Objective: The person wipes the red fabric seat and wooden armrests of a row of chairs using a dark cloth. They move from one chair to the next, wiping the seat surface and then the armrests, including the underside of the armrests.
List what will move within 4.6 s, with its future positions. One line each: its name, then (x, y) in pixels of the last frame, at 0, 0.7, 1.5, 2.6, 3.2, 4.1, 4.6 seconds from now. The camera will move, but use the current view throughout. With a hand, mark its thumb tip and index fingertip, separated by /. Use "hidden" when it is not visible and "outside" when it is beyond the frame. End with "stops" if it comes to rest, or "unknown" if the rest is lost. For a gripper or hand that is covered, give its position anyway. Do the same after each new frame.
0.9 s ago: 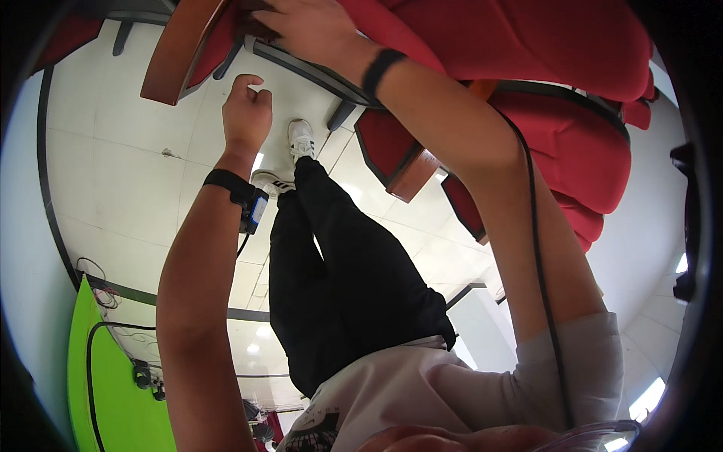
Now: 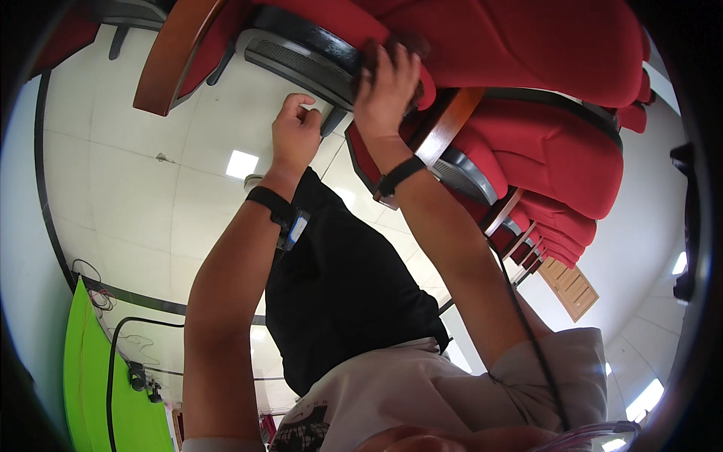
dark brown cloth: (390, 56) (332, 13) (253, 29) (233, 41) (258, 28) (252, 60) (271, 55)
left hand: (314, 111)/(313, 103) (337, 22)/(290, 7) (235, 30)/(241, 34) (247, 31)/(220, 47) (250, 19)/(248, 15) (236, 51)/(239, 51) (268, 52)/(264, 50)
right hand: (366, 73)/(381, 48) (358, 26)/(349, 6) (300, 8)/outside (298, 16)/outside (303, 20)/outside (304, 15)/outside (297, 5)/outside

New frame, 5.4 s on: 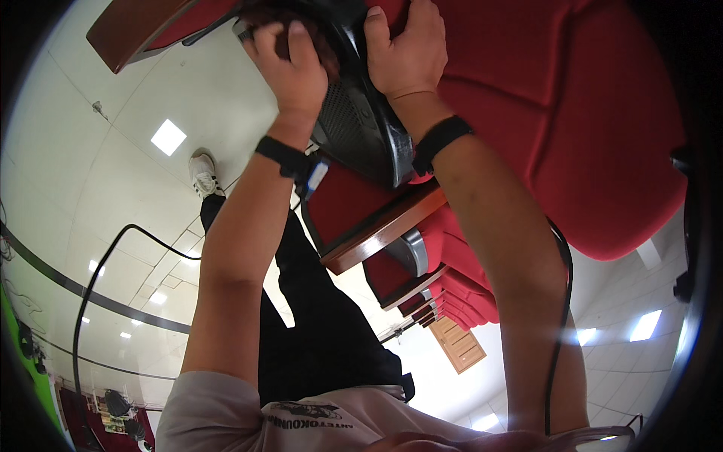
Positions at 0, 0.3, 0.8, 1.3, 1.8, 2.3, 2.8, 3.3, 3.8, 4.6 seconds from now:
dark brown cloth: (291, 38) (345, 131) (341, 112) (325, 51) (359, 162) (311, 76) (283, 43) (322, 113) (303, 105) (323, 139)
left hand: (304, 33)/(291, 33) (353, 125)/(347, 123) (360, 114)/(353, 113) (299, 25)/(285, 15) (353, 133)/(341, 128) (307, 70)/(305, 72) (263, 29)/(267, 33) (303, 85)/(304, 88) (284, 89)/(301, 98) (301, 114)/(317, 119)

